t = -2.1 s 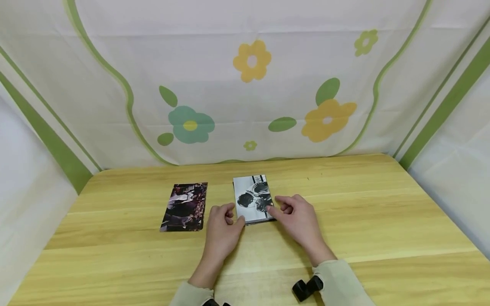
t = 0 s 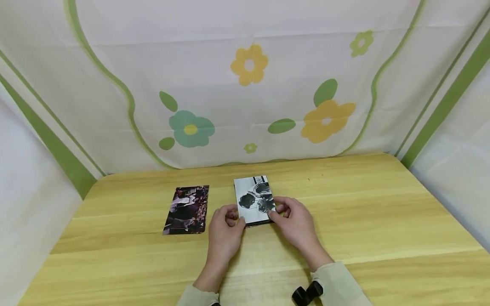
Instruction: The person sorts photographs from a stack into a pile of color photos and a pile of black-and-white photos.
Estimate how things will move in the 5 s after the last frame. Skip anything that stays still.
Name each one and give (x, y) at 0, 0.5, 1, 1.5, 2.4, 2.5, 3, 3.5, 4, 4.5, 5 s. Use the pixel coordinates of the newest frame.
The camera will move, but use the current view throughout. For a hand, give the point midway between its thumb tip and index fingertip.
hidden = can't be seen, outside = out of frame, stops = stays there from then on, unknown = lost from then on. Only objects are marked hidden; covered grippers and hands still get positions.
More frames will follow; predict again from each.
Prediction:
black-and-white photo of dark figures on a white background: (255, 199) (254, 199) (254, 198) (253, 198) (253, 199) (253, 198) (252, 192) (252, 190) (276, 187) (314, 189) (310, 193)
left hand: (240, 216) (240, 213) (238, 212) (239, 212) (238, 211) (237, 209) (235, 205) (236, 204) (262, 200) (300, 199) (300, 204)
right hand: (272, 207) (271, 207) (270, 207) (270, 207) (270, 207) (270, 206) (270, 201) (270, 200) (296, 191) (333, 192) (331, 197)

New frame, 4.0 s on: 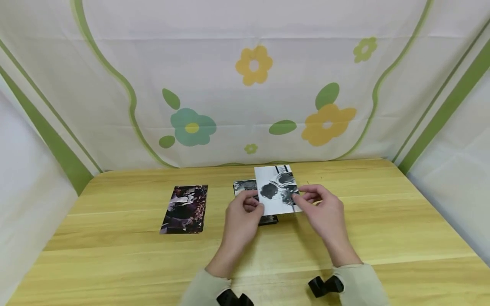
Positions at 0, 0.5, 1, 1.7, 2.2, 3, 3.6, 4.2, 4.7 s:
black-and-white photo of dark figures on a white background: (276, 189) (314, 192) (310, 196) stops
left hand: (261, 201) (299, 201) (299, 206) (301, 214) (303, 212) (274, 207) (232, 214) (233, 213) (240, 216)
right hand: (296, 194) (332, 195) (330, 200) (328, 204) (327, 203) (306, 196) (276, 207) (276, 210) (273, 214)

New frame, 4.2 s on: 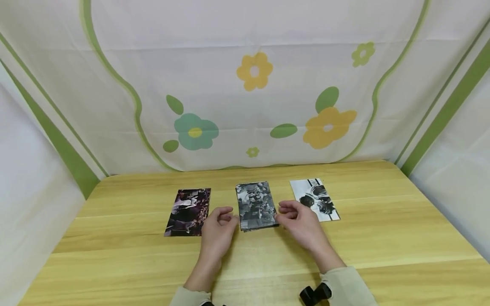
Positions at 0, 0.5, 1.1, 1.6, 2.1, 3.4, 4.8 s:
left hand: (236, 215) (242, 218) stops
right hand: (278, 212) (275, 216) (270, 217) (271, 217) (270, 217) stops

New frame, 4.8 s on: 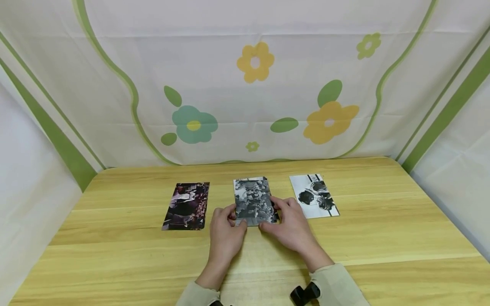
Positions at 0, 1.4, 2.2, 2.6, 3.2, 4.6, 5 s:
gray black-and-white crowd photo: (253, 202) (257, 203) (255, 192) (254, 190) (282, 187) (311, 196) (313, 195)
left hand: (240, 215) (243, 216) (239, 207) (237, 202) (267, 199) (302, 205) (278, 203)
right hand: (265, 212) (269, 216) (268, 203) (269, 200) (298, 188) (329, 196) (298, 193)

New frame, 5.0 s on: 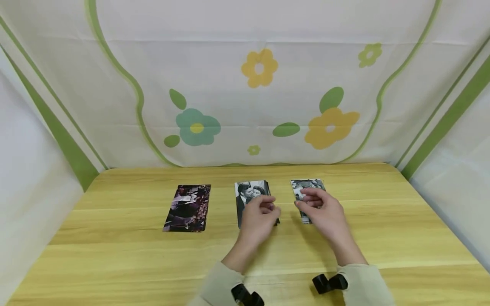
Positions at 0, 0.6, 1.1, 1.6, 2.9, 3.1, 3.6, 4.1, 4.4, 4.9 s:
left hand: (279, 207) (225, 214) (230, 218) (234, 220) (241, 219) (239, 218) stops
right hand: (299, 197) (282, 202) (278, 207) (274, 213) (268, 213) stops

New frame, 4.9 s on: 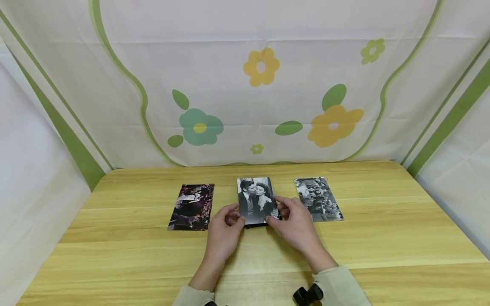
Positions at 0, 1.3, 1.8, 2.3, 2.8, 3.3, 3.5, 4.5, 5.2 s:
black-and-white photo of a couple: (256, 201) (262, 190) (303, 185) (319, 186) (317, 197) stops
left hand: (242, 214) (246, 203) (289, 197) (306, 198) (306, 206) (305, 208) (306, 209) (256, 205) (226, 211)
right hand: (271, 209) (278, 196) (320, 188) (336, 188) (334, 199) (333, 202) (334, 203) (295, 194) (283, 198)

